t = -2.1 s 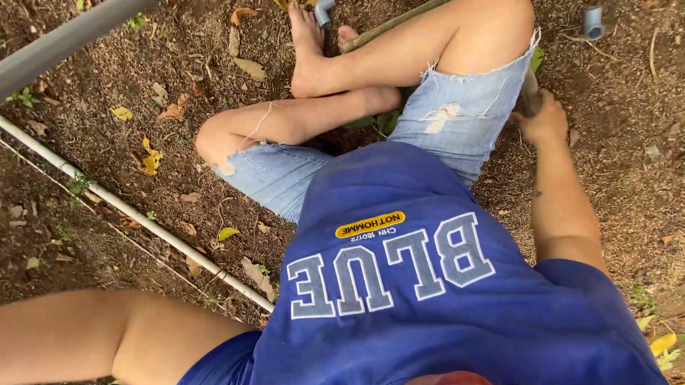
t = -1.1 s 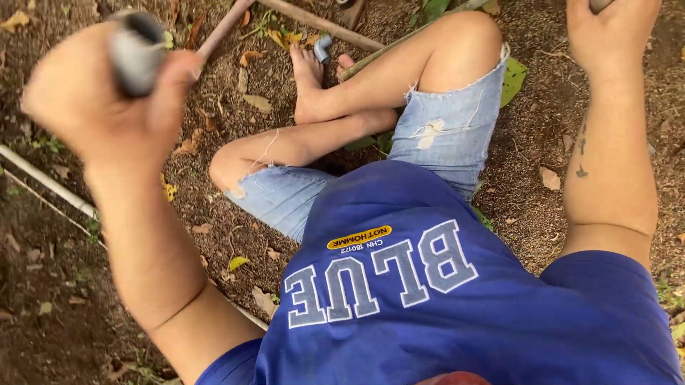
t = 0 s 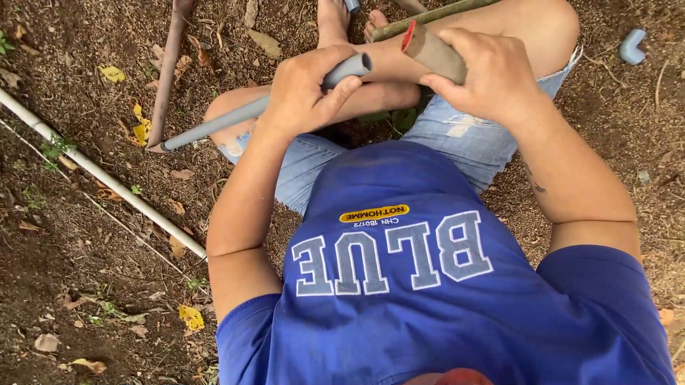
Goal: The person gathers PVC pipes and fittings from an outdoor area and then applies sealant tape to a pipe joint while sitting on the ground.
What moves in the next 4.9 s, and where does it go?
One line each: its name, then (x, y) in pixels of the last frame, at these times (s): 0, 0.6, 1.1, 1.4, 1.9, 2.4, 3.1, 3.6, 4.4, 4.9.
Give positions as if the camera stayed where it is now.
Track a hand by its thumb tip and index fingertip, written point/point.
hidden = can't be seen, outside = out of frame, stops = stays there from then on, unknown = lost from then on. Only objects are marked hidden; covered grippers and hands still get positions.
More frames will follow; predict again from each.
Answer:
gray PVC pipe with pinkish hose attached: (252, 111) (260, 114) (266, 119) (271, 122) (267, 113) (269, 115) (280, 106) (266, 151) (327, 84) hidden
tan flattened hose piece: (439, 56) (490, 81) (440, 88) (487, 98) (546, 46) (537, 71) (501, 13) (596, 47) (678, 26) outside
left hand: (357, 78)/(356, 60) (371, 86)/(367, 74) (386, 102)/(375, 95) (393, 117)/(384, 106) (376, 105)/(366, 93) (384, 96)/(375, 85) (417, 54)/(417, 30) (440, 85)/(445, 78) (571, 54)/(543, 72) outside
right hand: (425, 81)/(439, 37) (415, 97)/(421, 64) (416, 113)/(426, 90) (422, 123)/(443, 102) (427, 87)/(433, 64) (411, 91)/(418, 88) (453, 77)/(484, 61) (554, 43)/(517, 60) (609, 75)/(606, 12) (545, 70)/(573, 38)

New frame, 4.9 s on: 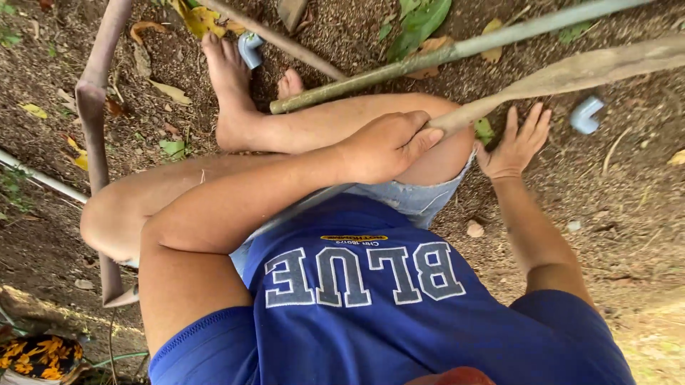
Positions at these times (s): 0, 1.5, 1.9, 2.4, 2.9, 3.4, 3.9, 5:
gray PVC pipe with pinkish hose attached: hidden (178, 366) (198, 338) (227, 294) (210, 319) (218, 301) hidden hidden
tan flattened hose piece: (562, 77) (153, 333) (146, 278) (225, 251) (173, 323) (172, 299) (181, 266) (195, 208)
left hand: (439, 134)/(421, 147) (114, 355)/(165, 311) (137, 308)/(185, 267) (218, 273)/(236, 248) (203, 298)/(233, 277) (204, 281)/(242, 255) (230, 255)/(247, 221) (220, 235)/(227, 193)
right hand: (475, 140)/(514, 105) (485, 143)/(490, 117) (447, 186)/(449, 143) unknown

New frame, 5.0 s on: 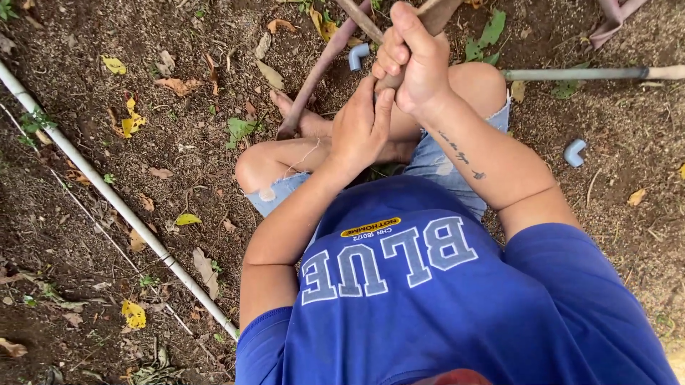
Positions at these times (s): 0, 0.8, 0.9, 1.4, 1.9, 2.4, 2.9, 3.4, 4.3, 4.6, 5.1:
gray PVC pipe with pinkish hose attached: hidden hidden hidden hidden (349, 140) (345, 142) (345, 140) (346, 133) (343, 121) (343, 123) (351, 125)
tan flattened hose piece: (430, 21) (362, 48) (360, 50) (349, 45) (387, 84) (379, 89) (378, 85) (393, 46) (389, 22) (385, 26) (388, 48)
black tape roll: hidden hidden hidden (408, 36) (410, 131) (387, 132) (389, 118) (391, 109) (384, 114) (381, 118) (383, 109)
left hand: (389, 91)/(383, 79) (348, 77)/(352, 84) (347, 77)/(351, 84) (331, 66)/(348, 77) (370, 137)/(366, 118) (365, 137)/(357, 131) (361, 135)/(358, 124) (364, 128)/(362, 114) (365, 115)/(355, 107) (363, 113)/(355, 110) (361, 124)/(352, 116)

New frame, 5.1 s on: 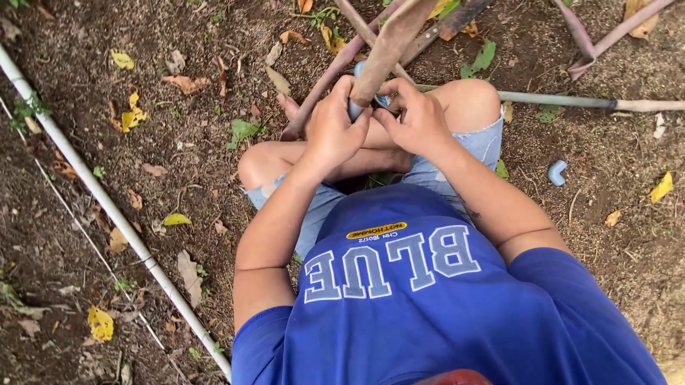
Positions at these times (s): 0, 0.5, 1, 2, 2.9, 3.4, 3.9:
gray PVC pipe with pinkish hose attached: (355, 110) (333, 96) (345, 101) (316, 168) (315, 180) stops
tan flattened hose piece: (394, 41) (351, 49) (362, 63) (358, 77) (374, 30) (376, 29) (370, 24)
black tape roll: (385, 98) (377, 117) (387, 121) (395, 124) stops
left hand: (365, 110)/(358, 101) (350, 94)/(344, 60) (357, 101)/(353, 88) (364, 112)/(358, 95) (361, 117)/(356, 99) (367, 119)/(363, 97) (362, 114)/(351, 96)
right hand: (376, 114)/(383, 94) (371, 131)/(370, 102) (378, 120)/(374, 89) (397, 139)/(404, 119) (384, 146)/(374, 133) (388, 148)/(376, 135) (382, 140)/(375, 127)

